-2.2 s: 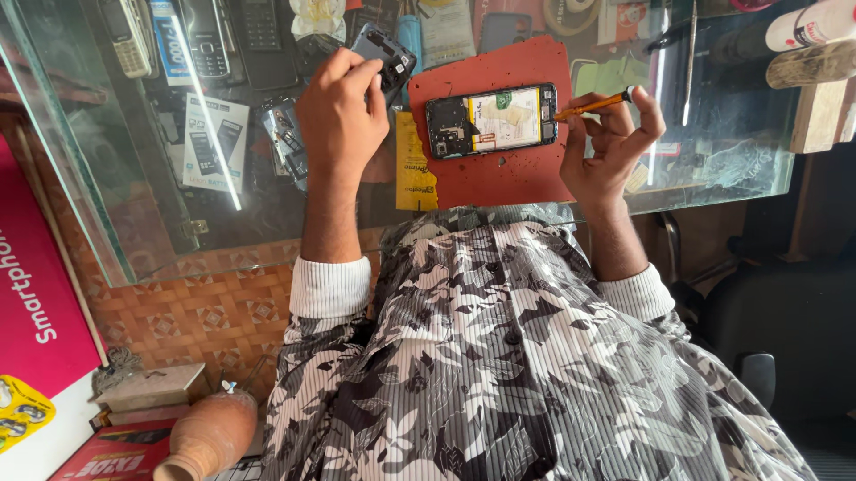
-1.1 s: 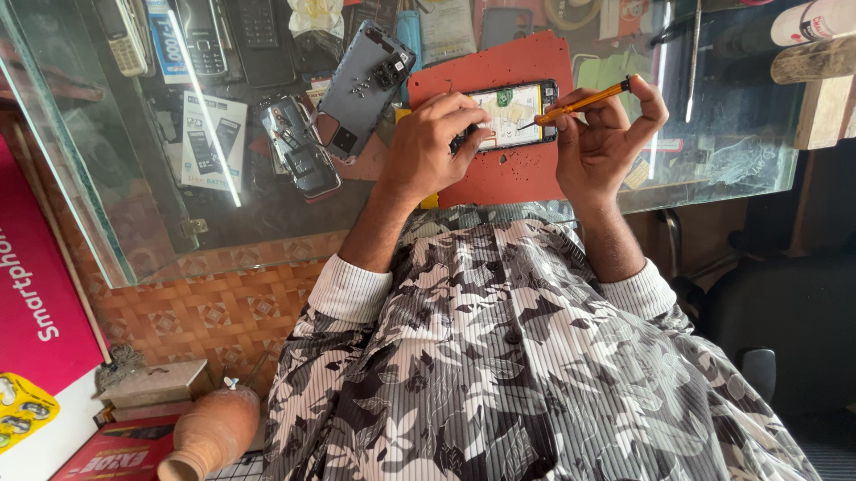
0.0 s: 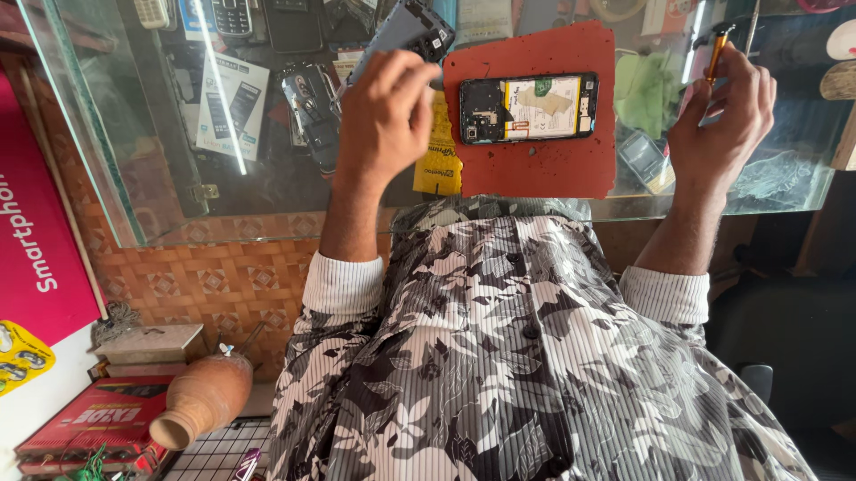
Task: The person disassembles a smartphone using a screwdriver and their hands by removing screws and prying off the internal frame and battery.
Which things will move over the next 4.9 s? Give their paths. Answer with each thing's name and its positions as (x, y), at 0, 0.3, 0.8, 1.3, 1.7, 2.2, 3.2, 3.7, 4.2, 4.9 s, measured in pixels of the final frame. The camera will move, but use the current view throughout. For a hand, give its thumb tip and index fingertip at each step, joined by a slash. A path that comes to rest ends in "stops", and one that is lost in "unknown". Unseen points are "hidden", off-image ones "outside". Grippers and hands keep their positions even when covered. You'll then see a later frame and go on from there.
smartphone with exposed battery: (527, 108) (527, 108) (527, 108) (527, 108) (527, 108) (533, 110) (546, 108) (542, 104) (542, 101) (546, 92)
orange screwdriver: (714, 57) (699, 62) (707, 64) (708, 68) (715, 57) (738, 71) (738, 71) (741, 56) (641, 82) (536, 111)
left hand: (427, 89)/(430, 75) (479, 145)/(471, 136) (479, 147)/(476, 148) (478, 129)/(473, 131) (477, 156)/(453, 40) (477, 148)/(462, 60) (480, 105)/(487, 77) (491, 120)/(497, 75) (497, 150)/(479, 70) (508, 146)/(482, 67)
right hand: (710, 94)/(722, 55) (693, 93)/(701, 66) (692, 93)/(709, 66) (693, 103)/(702, 76) (709, 99)/(719, 69) (586, 120)/(612, 76) (615, 75)/(623, 50) (720, 79)/(743, 65) (656, 76)/(713, 66) (524, 111)/(564, 106)

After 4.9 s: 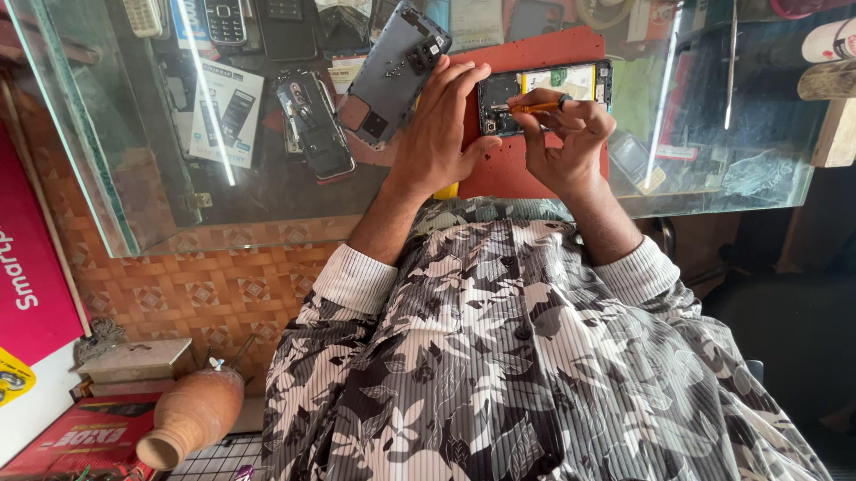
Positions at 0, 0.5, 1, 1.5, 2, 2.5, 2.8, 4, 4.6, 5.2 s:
smartphone with exposed battery: (544, 91) (565, 92) (570, 91) (566, 95) (574, 93) (544, 107) (545, 108) (551, 105) (548, 103) (546, 114)
orange screwdriver: (539, 107) (522, 108) (521, 109) (514, 110) (525, 106) (522, 98) (522, 98) (661, 83) (725, 71) (723, 79)
left hand: (507, 145)/(482, 67) (506, 145)/(483, 67) (509, 145)/(484, 69) (504, 146)/(487, 68) (508, 146)/(488, 69) (507, 147)/(489, 70) (506, 146)/(490, 71) (495, 103)/(482, 92) (394, 84)/(400, 57) (515, 158)/(507, 72)
right hand: (524, 110)/(564, 103) (497, 108)/(525, 98) (511, 105)/(518, 99) (506, 122)/(517, 107) (508, 110)/(527, 88) (508, 107)/(535, 77) (509, 109)/(539, 76) (644, 96)/(711, 53) (724, 110)/(728, 76) (566, 103)/(606, 71)

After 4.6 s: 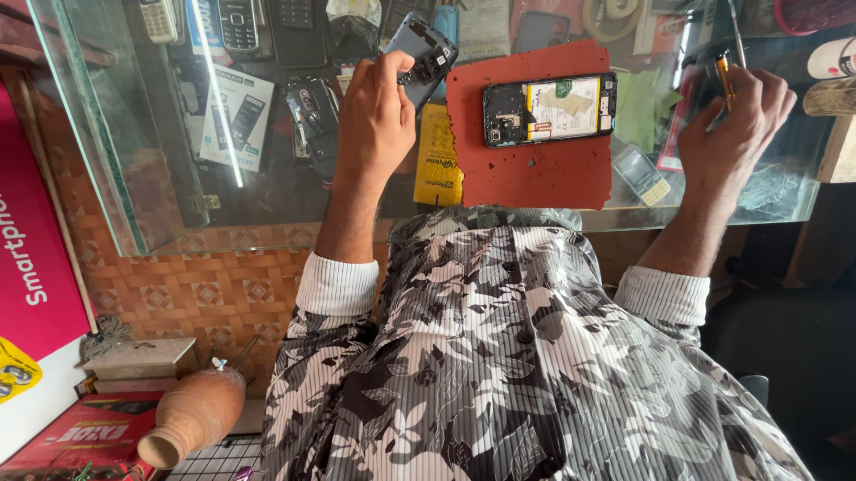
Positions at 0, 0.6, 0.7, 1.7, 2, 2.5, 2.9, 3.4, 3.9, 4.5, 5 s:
smartphone with exposed battery: (548, 110) (547, 121) (551, 120) (532, 104) (520, 89) (526, 87) (526, 83) (525, 81) (487, 90) (312, 135) (466, 93)
SIM card tray: hidden hidden hidden hidden hidden hidden hidden (572, 145) (590, 117) (481, 106) (394, 97)
left hand: (397, 90)/(403, 65) (517, 164)/(509, 79) (514, 162)/(516, 91) (547, 122)/(527, 53) (544, 105)/(518, 36) (553, 106)/(519, 34) (565, 103)/(500, 35) (565, 98)/(499, 33) (517, 107)/(468, 44) (327, 141)/(271, 88) (490, 110)/(446, 49)
right hand: (725, 118)/(729, 84) (567, 110)/(606, 78) (583, 122)/(606, 125) (537, 135)/(514, 140) (556, 159)/(547, 154) (555, 155)/(550, 153) (562, 148)/(569, 150) (587, 145)/(588, 150) (610, 113)/(603, 122) (412, 90)/(416, 90) (530, 149)/(515, 139)

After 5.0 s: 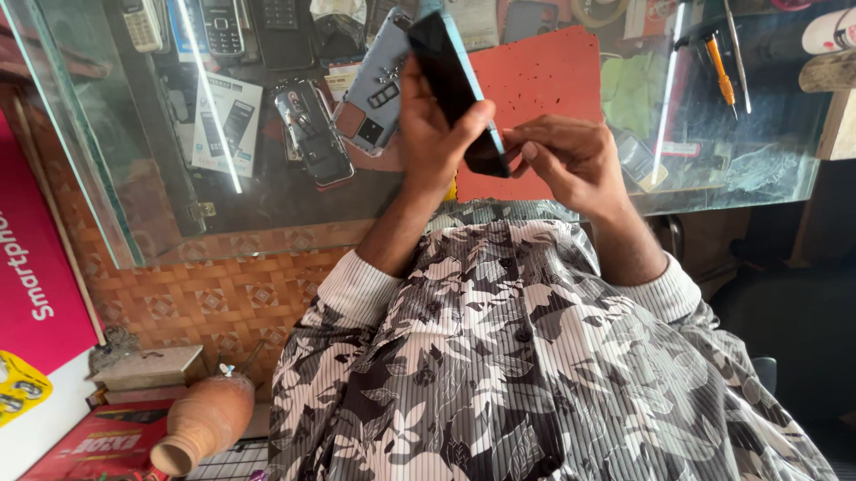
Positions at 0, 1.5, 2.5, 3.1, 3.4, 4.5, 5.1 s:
smartphone with exposed battery: (457, 91) (514, 91) (523, 101) (531, 106) (535, 110) (561, 156) (571, 165)
left hand: (483, 107)/(435, 46) (533, 102)/(500, 36) (538, 125)/(501, 42) (544, 131)/(505, 46) (547, 136)/(508, 48) (567, 181)/(585, 107) (567, 179)/(610, 128)
right hand: (525, 144)/(509, 135) (551, 126)/(544, 114) (556, 124)/(554, 110) (569, 107)/(567, 87) (574, 105)/(573, 92) (622, 137)/(614, 122) (622, 170)/(622, 139)

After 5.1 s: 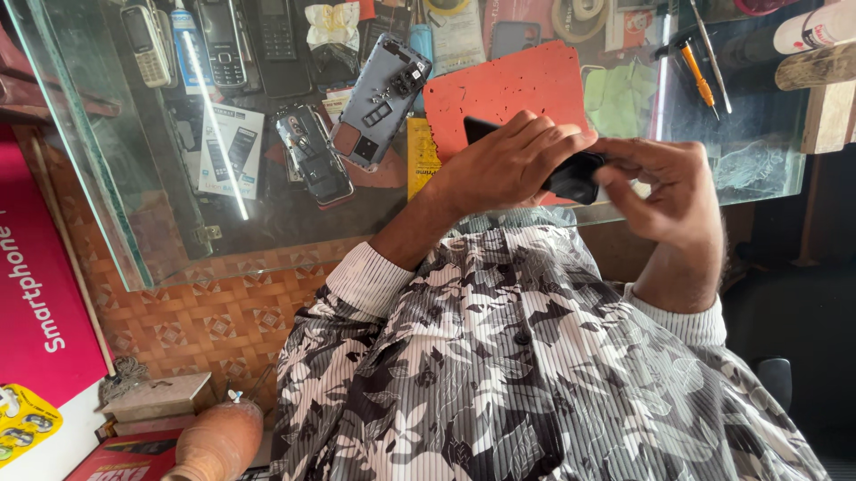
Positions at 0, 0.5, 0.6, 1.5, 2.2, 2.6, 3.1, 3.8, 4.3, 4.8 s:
smartphone with exposed battery: (551, 168) (550, 81) (508, 88) (506, 93) (507, 90) (509, 93) (509, 95) (512, 100) (518, 102) (519, 104)
left hand: (551, 182)/(583, 131) (528, 108)/(507, 41) (521, 104)/(506, 57) (536, 116)/(495, 48) (538, 117)/(497, 48) (534, 113)/(493, 44) (531, 113)/(492, 49) (531, 118)/(493, 48) (535, 122)/(502, 52) (535, 123)/(503, 54)
right hand: (599, 170)/(596, 141) (569, 138)/(588, 138) (538, 159)/(544, 142) (541, 150)/(535, 142) (541, 143)/(542, 143) (542, 135)/(540, 128) (543, 127)/(540, 111) (546, 123)/(541, 116) (549, 119)/(546, 121) (553, 101)/(546, 94)

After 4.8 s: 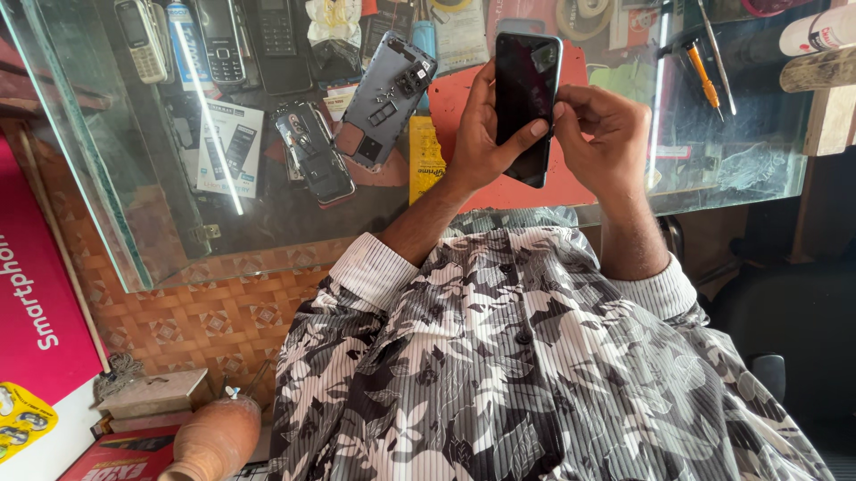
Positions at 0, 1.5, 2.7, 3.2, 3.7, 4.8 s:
smartphone with exposed battery: (527, 106) (527, 107) (541, 115) (540, 115) (542, 114) (499, 105)
left hand: (543, 125)/(512, 54) (548, 128)/(513, 53) (558, 157)/(525, 61) (557, 155)/(523, 62) (556, 157)/(522, 66) (470, 73)/(540, 61)
right hand: (562, 103)/(555, 96) (564, 99)/(562, 102) (599, 87)/(587, 77) (597, 102)/(588, 83) (600, 93)/(592, 84) (622, 12)/(634, 3)

